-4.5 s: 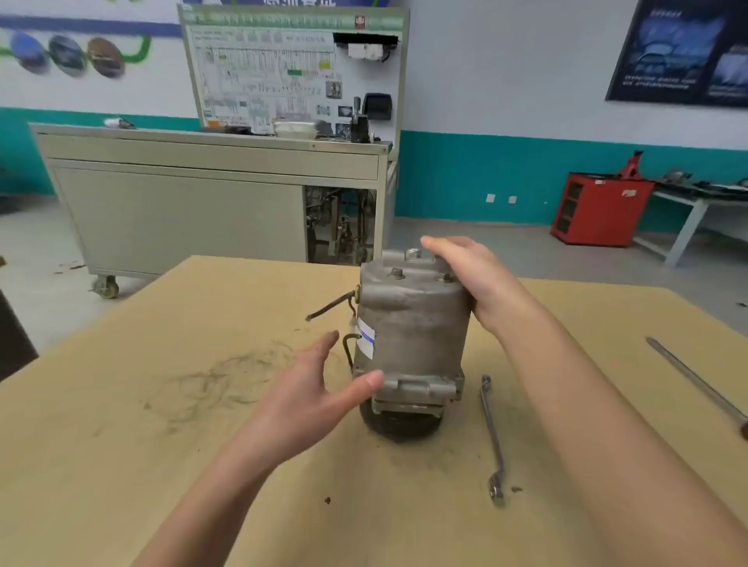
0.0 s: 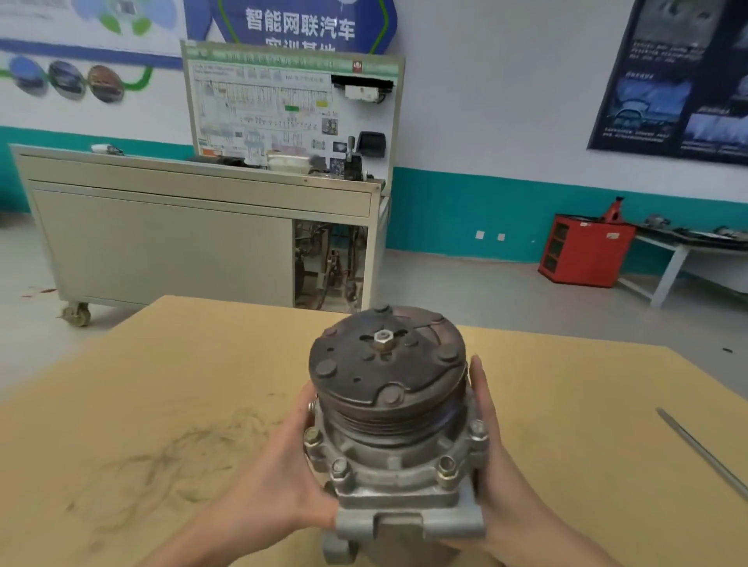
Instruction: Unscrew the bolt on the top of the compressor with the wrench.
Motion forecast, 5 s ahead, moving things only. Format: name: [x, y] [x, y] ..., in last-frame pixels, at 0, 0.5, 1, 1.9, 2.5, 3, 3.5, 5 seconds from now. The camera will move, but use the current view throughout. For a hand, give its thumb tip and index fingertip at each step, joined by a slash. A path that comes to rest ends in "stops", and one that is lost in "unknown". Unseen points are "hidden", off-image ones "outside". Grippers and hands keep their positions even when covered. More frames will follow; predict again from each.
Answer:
silver double-ended ring wrench: hidden hidden [492, 545] [559, 460] [554, 441] [638, 504] outside outside

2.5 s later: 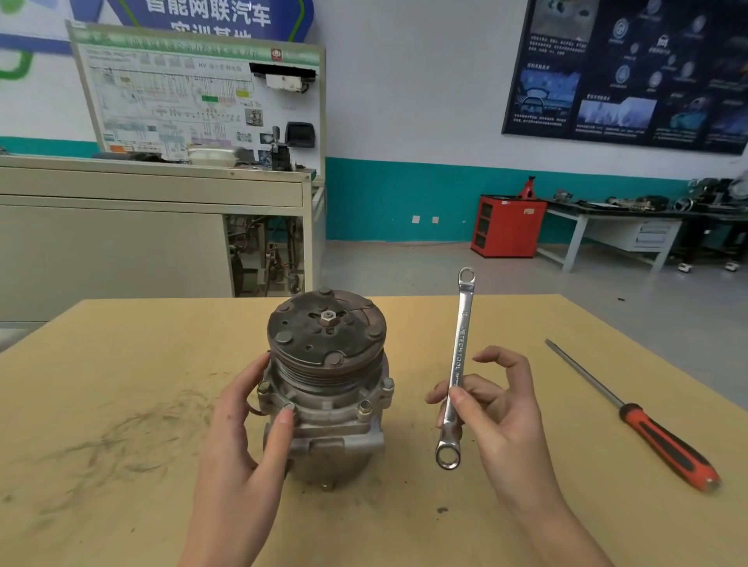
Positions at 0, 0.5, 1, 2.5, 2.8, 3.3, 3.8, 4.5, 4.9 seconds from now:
grey metal compressor with dark pulley: [327, 388] [324, 389] [327, 388] [325, 385] [325, 383] [336, 375] [327, 373] stops
silver double-ended ring wrench: [458, 367] [513, 397] [454, 476] [405, 504] [425, 502] [482, 470] [443, 363] [467, 466] [482, 405]
left hand: [290, 414]/[275, 354] [319, 407]/[262, 331] [332, 430]/[274, 340] [324, 431]/[277, 345] [361, 423]/[266, 311] [373, 405]/[311, 316] [355, 403]/[300, 306] stops
right hand: [450, 386]/[469, 361] [487, 391]/[486, 404] [425, 493]/[390, 469] [361, 475]/[339, 438] [376, 476]/[345, 437] [430, 440]/[387, 407] [425, 363]/[421, 356] [409, 437]/[399, 432] [439, 408]/[432, 393]

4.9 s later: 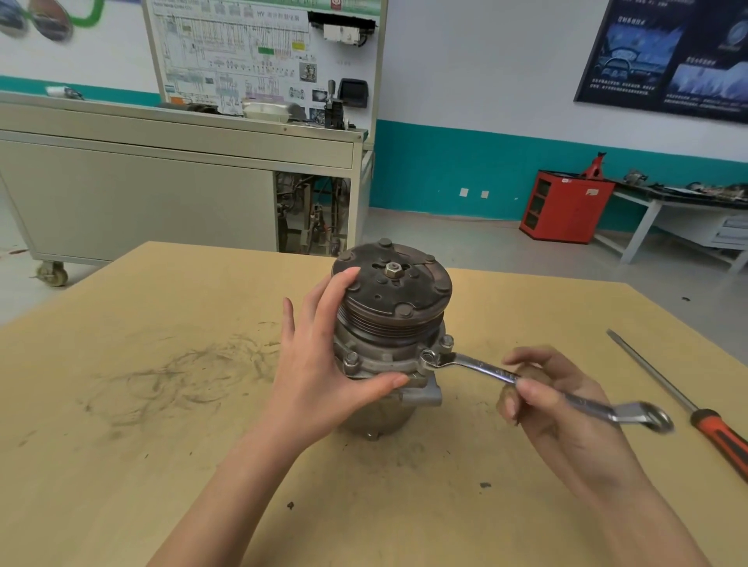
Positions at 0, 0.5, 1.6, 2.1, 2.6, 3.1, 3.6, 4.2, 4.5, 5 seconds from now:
silver double-ended ring wrench: [538, 388] [537, 355] [497, 316] [518, 445] [458, 465] [544, 414] [479, 307] [440, 468] [521, 345] [555, 304]
right hand: [504, 385]/[501, 367] [538, 337]/[496, 337] [491, 300]/[484, 308] [472, 393]/[442, 377] [423, 419]/[422, 396] [511, 379]/[502, 380] [481, 288]/[463, 299] [415, 435]/[402, 412] [513, 331]/[511, 334] [563, 280]/[504, 302]

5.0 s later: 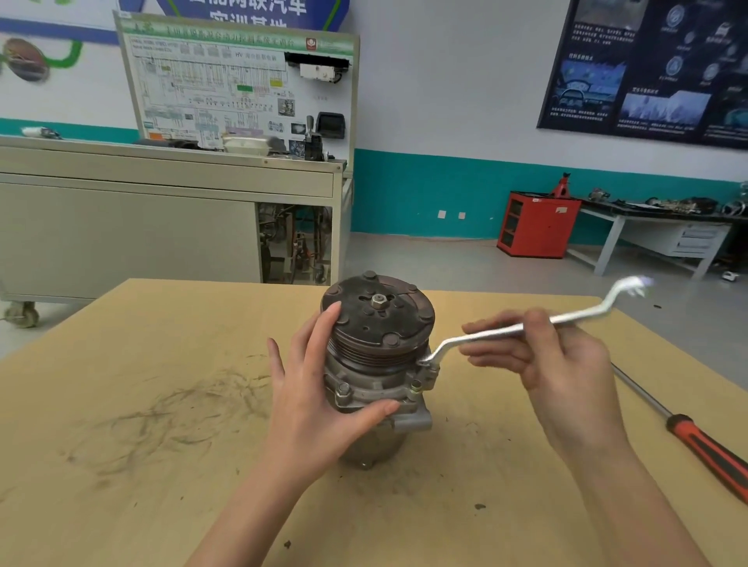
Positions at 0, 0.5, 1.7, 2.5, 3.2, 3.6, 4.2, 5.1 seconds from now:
silver double-ended ring wrench: [528, 326] [446, 502] [512, 422] [526, 442] [528, 355] [482, 483] [487, 325] [431, 490]
left hand: [403, 398]/[343, 294] [400, 396]/[336, 289] [383, 406]/[323, 317] [381, 406]/[323, 318] [386, 407]/[325, 316] stops
right hand: [533, 304]/[483, 326] [413, 452]/[414, 426] [473, 394]/[440, 389] [501, 398]/[468, 420] [519, 331]/[480, 348] [450, 449]/[424, 443] [495, 302]/[468, 322] [398, 453]/[418, 423]

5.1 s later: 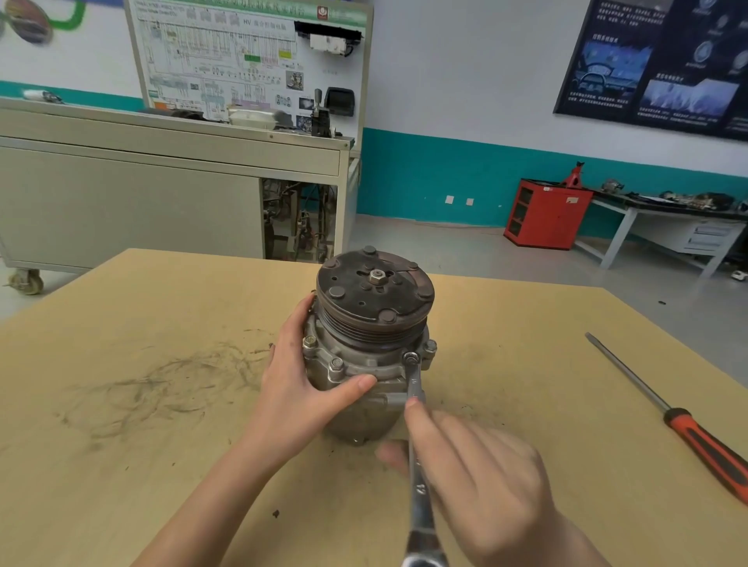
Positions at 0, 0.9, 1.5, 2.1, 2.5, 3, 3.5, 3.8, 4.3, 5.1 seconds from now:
silver double-ended ring wrench: [418, 468] [464, 306] [482, 455] [520, 422] [469, 300] [478, 462] [510, 445] [485, 329] [568, 338] [532, 407]
right hand: [387, 429]/[410, 401] [461, 282]/[447, 304] [452, 423]/[423, 398] [501, 386]/[479, 383] [466, 273]/[452, 290] [440, 418]/[422, 394] [490, 408]/[451, 415] [480, 312]/[464, 322] [588, 281]/[574, 355] [496, 383]/[478, 375]

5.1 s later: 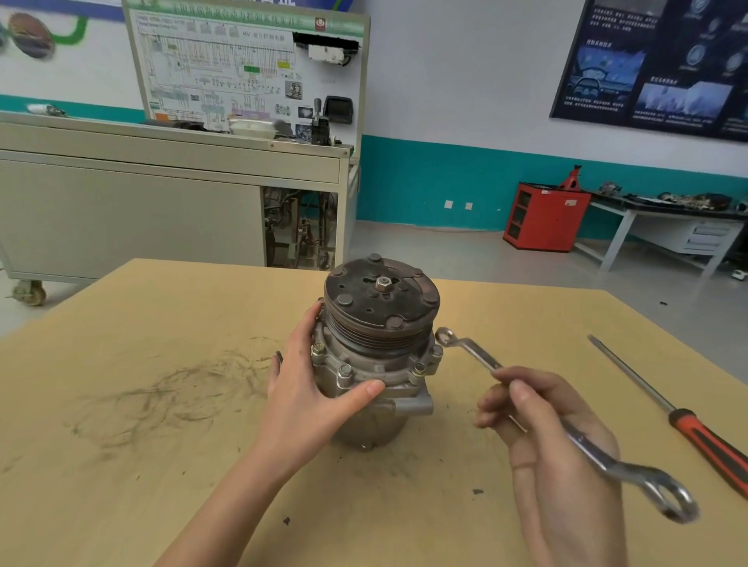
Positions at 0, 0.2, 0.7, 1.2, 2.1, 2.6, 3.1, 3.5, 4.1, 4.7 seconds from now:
silver double-ended ring wrench: [540, 409] [507, 443] [503, 453] [459, 481] [526, 414] [506, 351] [522, 423] [482, 460] [531, 352] [509, 452]
right hand: [504, 386]/[486, 378] [480, 414]/[468, 363] [469, 430]/[444, 396] [407, 417]/[405, 408] [472, 383]/[447, 376] [488, 346]/[464, 335] [485, 394]/[462, 381] [448, 428]/[436, 409] [505, 326]/[472, 333] [462, 414]/[447, 405]

